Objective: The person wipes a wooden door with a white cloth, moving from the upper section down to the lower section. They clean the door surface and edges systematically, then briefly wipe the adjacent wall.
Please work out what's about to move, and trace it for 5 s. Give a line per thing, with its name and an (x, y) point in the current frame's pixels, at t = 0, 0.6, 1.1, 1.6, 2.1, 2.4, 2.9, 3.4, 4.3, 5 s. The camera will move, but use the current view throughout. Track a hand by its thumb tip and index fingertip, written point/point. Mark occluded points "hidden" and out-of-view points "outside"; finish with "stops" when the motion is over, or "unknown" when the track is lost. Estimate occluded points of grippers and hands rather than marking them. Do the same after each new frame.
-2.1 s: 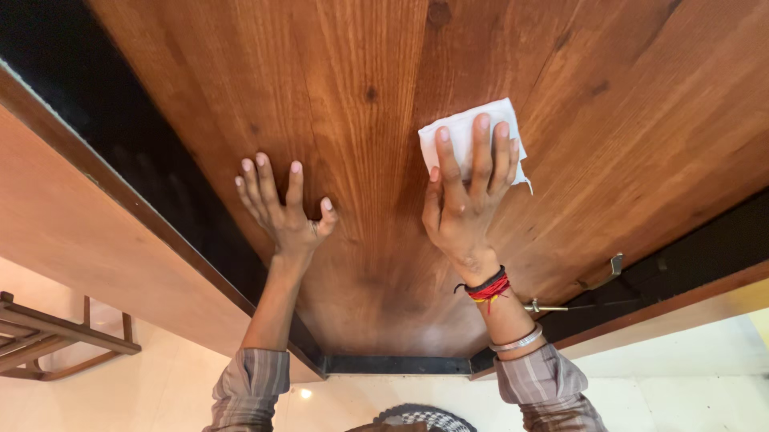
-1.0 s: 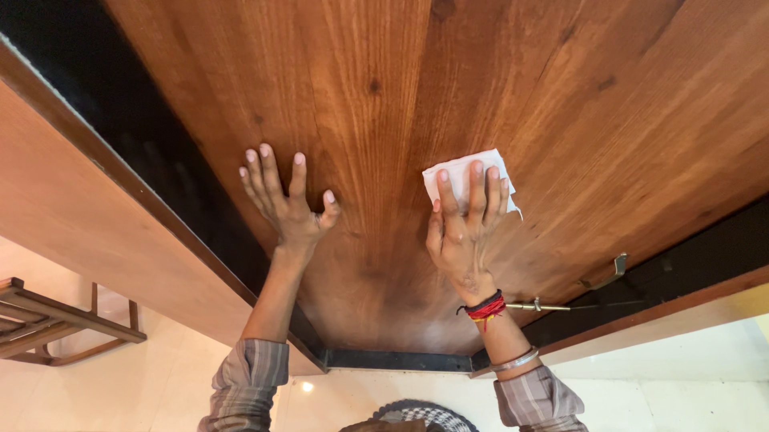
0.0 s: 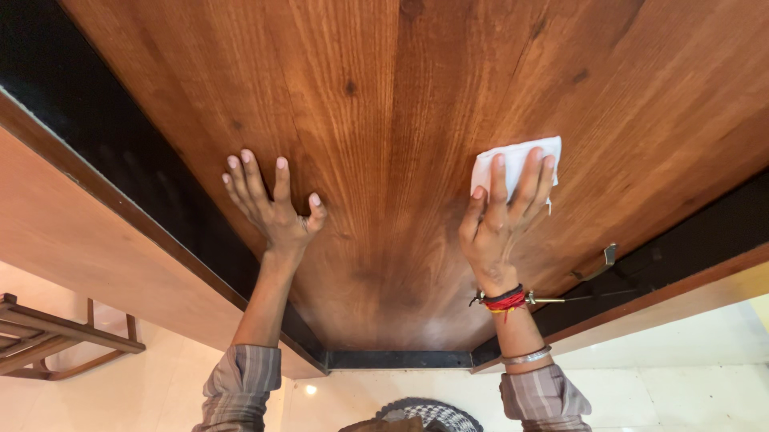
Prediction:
white cloth: (515, 170) (437, 122) (561, 101) (659, 97) (709, 76) (707, 102) (735, 94) (617, 149) (410, 139) (161, 164)
left hand: (314, 192)/(280, 158) (313, 185)/(279, 152) (387, 185)/(373, 151) (466, 167)/(480, 132) (551, 142)/(565, 100) (552, 132)/(559, 91) (557, 133)/(559, 91) (511, 162)/(520, 125) (269, 213)/(226, 180) (240, 269)/(188, 260)
right hand: (481, 187)/(499, 154) (415, 160)/(402, 125) (506, 143)/(523, 104) (603, 132)/(660, 100) (651, 110)/(690, 67) (652, 127)/(694, 90) (677, 118)/(725, 80) (581, 163)/(596, 130) (377, 176)/(369, 133) (169, 210)/(117, 182)

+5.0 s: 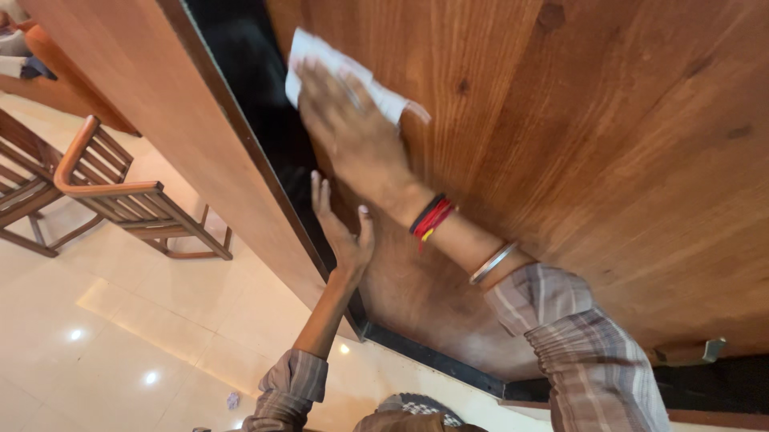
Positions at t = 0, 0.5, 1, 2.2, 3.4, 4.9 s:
white cloth: (340, 82) (391, 185) (691, 184) outside outside outside
left hand: (361, 204)/(322, 180) (367, 209)/(345, 179) (524, 181)/(534, 151) outside outside outside
right hand: (331, 128)/(302, 87) (379, 214)/(358, 183) (635, 200)/(659, 164) outside outside outside

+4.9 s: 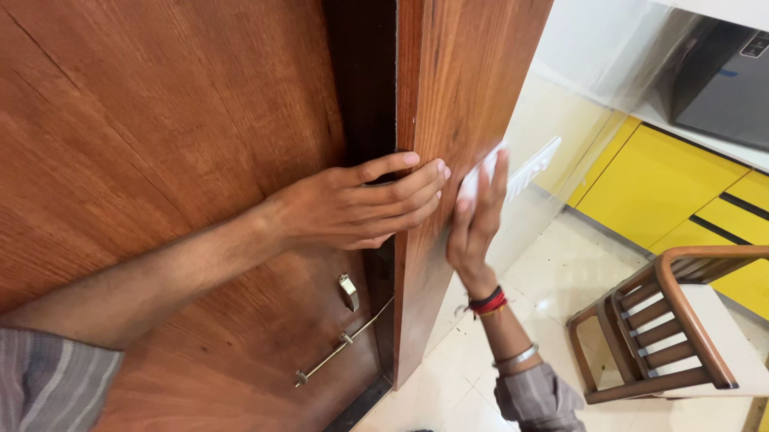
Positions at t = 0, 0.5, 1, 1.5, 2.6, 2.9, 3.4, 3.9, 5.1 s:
white cloth: (481, 180) (475, 211) (471, 175) (490, 142) (500, 115) (511, 130) (494, 131) (465, 151) (439, 270)
left hand: (395, 234)/(437, 190) (402, 228)/(446, 191) (409, 230)/(441, 198) (414, 218)/(443, 197) (415, 218)/(435, 201) (416, 221)/(427, 205) (414, 222)/(427, 205) (413, 245)/(424, 221) (426, 245)/(455, 220)
right hand: (466, 198)/(484, 161) (460, 227)/(480, 195) (464, 207)/(477, 167) (480, 173)/(498, 129) (488, 153)/(504, 104) (504, 149)/(521, 104) (476, 161)/(494, 113) (443, 177)/(451, 136) (421, 280)/(416, 272)

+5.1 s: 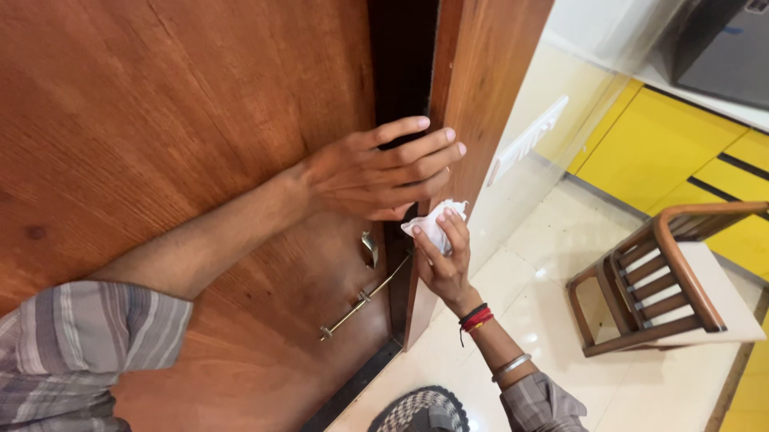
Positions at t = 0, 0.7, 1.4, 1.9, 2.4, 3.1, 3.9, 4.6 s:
white cloth: (435, 226) (448, 226) (470, 201) (472, 199) (494, 172) (486, 167) (525, 110) (522, 81)
left hand: (422, 196)/(449, 167) (440, 197)/(458, 178) (436, 210)/(462, 188) (436, 208)/(453, 186) (430, 218)/(453, 192) (438, 211)/(446, 196) (450, 214)/(461, 206) (442, 229)/(465, 210)
right hand: (418, 236)/(413, 228) (443, 242)/(450, 224) (466, 225)/(477, 194) (465, 225)/(481, 196) (488, 193)/(503, 168) (482, 194)/(498, 158) (515, 134)/(541, 96) (504, 128)/(533, 81)

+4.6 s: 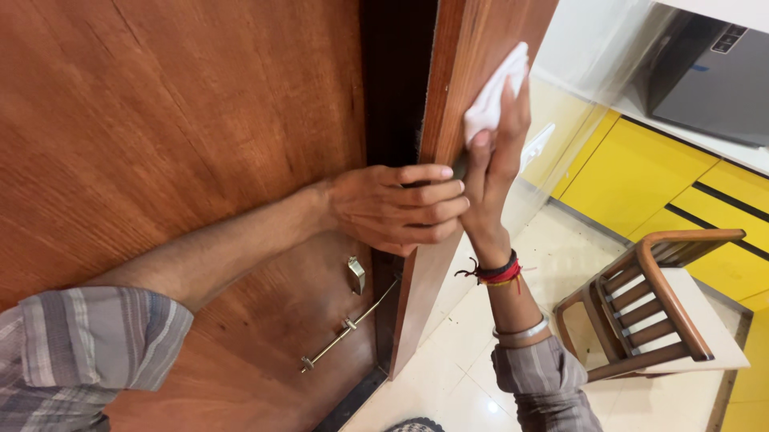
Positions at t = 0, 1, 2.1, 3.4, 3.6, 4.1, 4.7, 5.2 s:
white cloth: (496, 96) (438, 108) (444, 159) (420, 233) (411, 249) (411, 250) (425, 250) (425, 250)
left hand: (426, 237)/(446, 217) (410, 261)/(438, 245) (423, 244)/(423, 236) (421, 214)/(433, 200) (420, 212)/(425, 200) (418, 214)/(419, 203) stops
right hand: (482, 140)/(506, 96) (426, 140)/(423, 100) (414, 182)/(409, 153) (411, 248)/(410, 227) (403, 259)/(401, 240) (401, 266)/(402, 247) (417, 265)/(434, 240) (421, 265)/(432, 241)

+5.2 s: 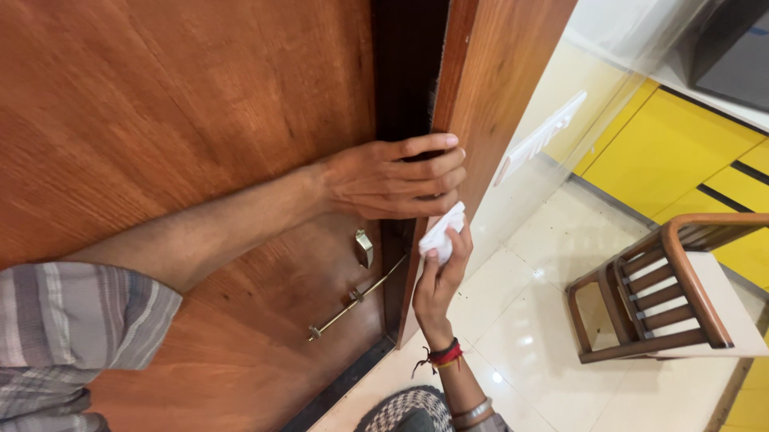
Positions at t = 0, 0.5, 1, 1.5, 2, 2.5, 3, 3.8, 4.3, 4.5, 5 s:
white cloth: (442, 234) (446, 227) (482, 178) (555, 62) (512, 86) (475, 198) (473, 217) (455, 201) (448, 175) (442, 185) (444, 126)
left hand: (436, 199)/(446, 187) (442, 201)/(454, 187) (448, 198)/(472, 181) (446, 186)/(468, 161) (444, 226)/(444, 188) (445, 252)/(440, 213) (444, 247)/(430, 211) (470, 256)/(448, 218) (466, 218)/(443, 172) (456, 224)/(440, 186) (452, 171)/(455, 136)
right hand: (436, 250)/(450, 226) (438, 251)/(450, 226) (473, 214)/(485, 180) (531, 112)/(565, 64) (496, 127)/(529, 74) (464, 219)/(457, 192) (464, 234)/(460, 212) (451, 230)/(455, 195) (485, 246)/(499, 202) (493, 237)/(516, 187) (500, 221)/(514, 165)

